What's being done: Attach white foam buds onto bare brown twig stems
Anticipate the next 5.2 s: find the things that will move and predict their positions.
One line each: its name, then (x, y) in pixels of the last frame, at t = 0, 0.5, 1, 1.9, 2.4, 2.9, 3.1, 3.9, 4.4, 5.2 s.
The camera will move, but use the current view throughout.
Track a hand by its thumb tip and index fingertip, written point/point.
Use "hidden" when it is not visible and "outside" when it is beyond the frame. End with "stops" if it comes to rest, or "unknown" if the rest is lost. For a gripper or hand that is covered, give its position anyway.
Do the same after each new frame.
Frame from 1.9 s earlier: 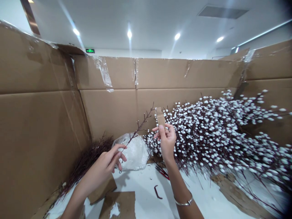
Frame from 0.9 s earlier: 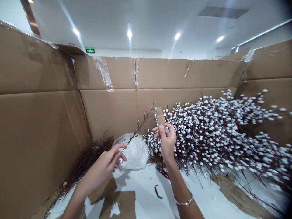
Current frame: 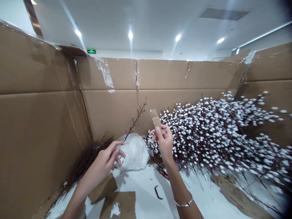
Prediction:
brown twig stem: (133, 126) (130, 124) (134, 123) (131, 121) (131, 122) (131, 121) (131, 122) (143, 129) (153, 124) (150, 128)
small cardboard strip: (156, 119) (155, 125) (125, 203) (126, 203) (126, 204) (127, 200) (127, 201) (130, 202) stops
left hand: (120, 148)/(124, 145) (117, 149)/(121, 146) (119, 153)/(124, 148) (116, 152)/(122, 147) (117, 152)/(122, 148) (117, 153)/(122, 148) (117, 153)/(122, 148) (137, 160)/(140, 157) (132, 152)/(133, 152) (129, 151)/(128, 151)
right hand: (158, 127)/(159, 129) (161, 134)/(160, 136) (133, 205)/(135, 207) (137, 215)/(137, 206) (135, 211)/(134, 214) (137, 206)/(137, 204) (138, 209)/(138, 205) (144, 140)/(137, 142) (152, 138)/(152, 137) (150, 142)/(150, 144)

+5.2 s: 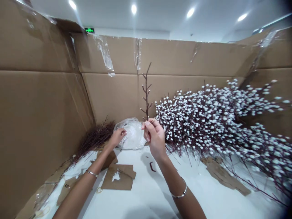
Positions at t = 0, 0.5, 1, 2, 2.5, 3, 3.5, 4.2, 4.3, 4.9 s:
brown twig stem: (147, 109) (135, 117) (134, 117) (134, 118) (134, 118) (134, 118) (132, 118) (139, 114) (139, 114) (141, 117)
white foam bud: hidden (132, 123) (132, 124) (132, 124) (132, 124) (133, 124) (131, 124) (133, 125) (134, 126) (141, 124)
left hand: (128, 133)/(127, 133) (131, 124)/(133, 122) (131, 124)/(133, 122) (131, 125)/(133, 122) (131, 125)/(133, 123) (132, 125)/(134, 123) (131, 125)/(132, 124) (131, 125)/(133, 127) (134, 128)/(137, 129) (138, 131)/(138, 135)
right hand: (146, 122)/(147, 124) (136, 125)/(137, 128) (135, 125)/(136, 127) (135, 125)/(136, 128) (134, 125)/(136, 128) (134, 125)/(136, 127) (133, 124)/(135, 127) (137, 123)/(136, 124) (136, 123)/(136, 125) (138, 124)/(134, 123)

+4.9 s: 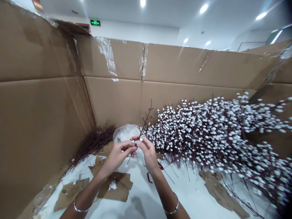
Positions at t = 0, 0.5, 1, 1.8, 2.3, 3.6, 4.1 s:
brown twig stem: (141, 132) (143, 133) (142, 132) (138, 137) (137, 137) (140, 132) (141, 132)
white foam bud: hidden hidden hidden (132, 136) (133, 138) (139, 134) (139, 136)
left hand: (137, 147)/(137, 150) (132, 141)/(134, 147) (130, 144)/(128, 144) (133, 138)/(131, 135) (133, 140)/(132, 138) (140, 148)/(142, 149) (140, 149)/(139, 150)
right hand: (138, 141)/(133, 138) (140, 138)/(138, 139) (141, 137)/(139, 141) (136, 140)/(135, 144) (135, 141)/(136, 144) (140, 136)/(135, 136) (140, 138)/(140, 133)

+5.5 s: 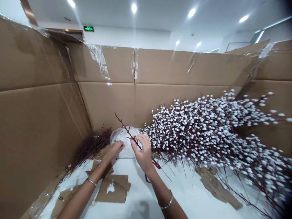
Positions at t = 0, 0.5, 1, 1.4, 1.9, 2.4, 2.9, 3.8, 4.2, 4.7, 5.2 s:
brown twig stem: (135, 141) (134, 139) (135, 139) (134, 139) (133, 139) (133, 139) (133, 139) (134, 136) (134, 137) (132, 133) (134, 136)
left hand: (127, 145)/(126, 144) (127, 138)/(126, 136) (128, 139)/(127, 138) (127, 140)/(127, 139) (127, 140)/(127, 140) (128, 140)/(127, 140) (127, 140)/(127, 140) (129, 138)/(129, 137) (136, 147)/(137, 152) (133, 144)/(133, 148) (133, 147)/(131, 146)
right hand: (133, 141)/(132, 141) (131, 140)/(130, 140) (132, 139)/(132, 142) (131, 140)/(131, 142) (131, 140)/(131, 142) (131, 140)/(131, 142) (131, 140)/(131, 143) (133, 139)/(132, 140) (133, 139)/(130, 137) (135, 139)/(132, 134) (137, 138)/(134, 137)

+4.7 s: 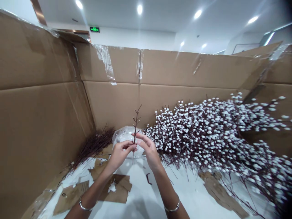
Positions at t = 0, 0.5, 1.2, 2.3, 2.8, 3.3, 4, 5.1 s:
brown twig stem: (135, 134) (137, 136) (139, 139) (138, 139) (138, 140) (138, 141) (135, 142) (139, 142)
white foam bud: hidden hidden hidden hidden hidden hidden (125, 136) (132, 139)
left hand: (136, 145)/(136, 148) (136, 147)/(134, 147) (135, 149)/(130, 145) (122, 150)/(121, 147) (122, 149)/(121, 148) unknown
right hand: (138, 140)/(135, 135) (141, 138)/(137, 137) (140, 138)/(137, 139) (138, 137)/(138, 137) (138, 138)/(136, 139) (136, 139)/(134, 140) (133, 141)/(131, 145) (136, 141)/(137, 145)

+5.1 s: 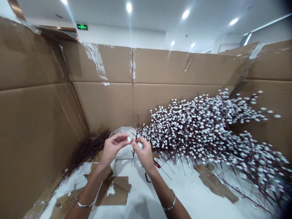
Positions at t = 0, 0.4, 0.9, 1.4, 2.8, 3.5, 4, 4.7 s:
left hand: (130, 142)/(128, 137) (129, 144)/(129, 140) (130, 145)/(129, 143) (129, 146)/(128, 146) (128, 145)/(128, 147) (128, 146)/(128, 146) (129, 145)/(128, 145) (128, 143)/(127, 142)

